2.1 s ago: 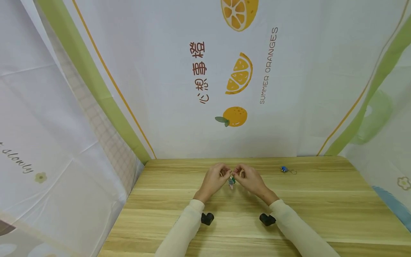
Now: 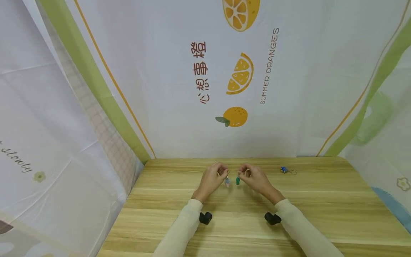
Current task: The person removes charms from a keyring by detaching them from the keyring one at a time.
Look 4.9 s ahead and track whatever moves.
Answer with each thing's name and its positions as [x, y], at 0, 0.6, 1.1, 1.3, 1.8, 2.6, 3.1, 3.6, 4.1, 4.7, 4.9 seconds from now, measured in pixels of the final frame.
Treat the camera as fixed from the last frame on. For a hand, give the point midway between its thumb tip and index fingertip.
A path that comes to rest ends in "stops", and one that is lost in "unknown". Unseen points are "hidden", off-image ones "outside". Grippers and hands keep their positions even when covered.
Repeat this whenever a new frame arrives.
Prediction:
green charm: [238, 181] [248, 180] [258, 178] [261, 177] [267, 176] [278, 177] [283, 177] [287, 178] stops
right hand: [236, 174] [247, 172] [258, 169] [262, 169] [269, 167] [279, 168] [289, 168] [295, 170] [300, 173] [303, 177] [303, 177]

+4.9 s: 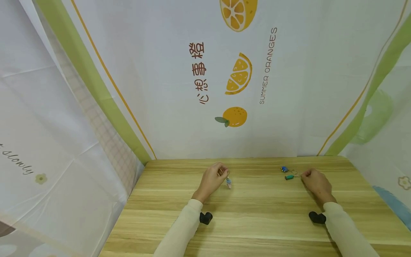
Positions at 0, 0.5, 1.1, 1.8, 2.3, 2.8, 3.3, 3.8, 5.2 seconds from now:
right hand: [303, 176] [303, 176] [299, 174] [263, 169] [239, 172] [229, 176] stops

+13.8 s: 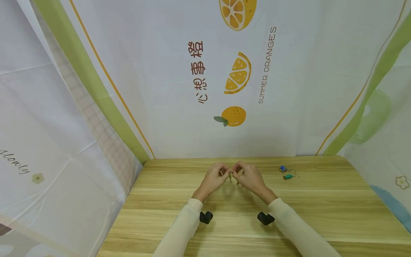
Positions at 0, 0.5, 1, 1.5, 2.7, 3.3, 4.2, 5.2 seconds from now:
light blue and pink charm: hidden [235, 181] [234, 181] [234, 180] [235, 181] [235, 182] [237, 180] [243, 173]
right hand: [230, 173] [230, 173] [230, 173] [229, 173] [230, 173] [231, 173] [234, 173] [240, 166]

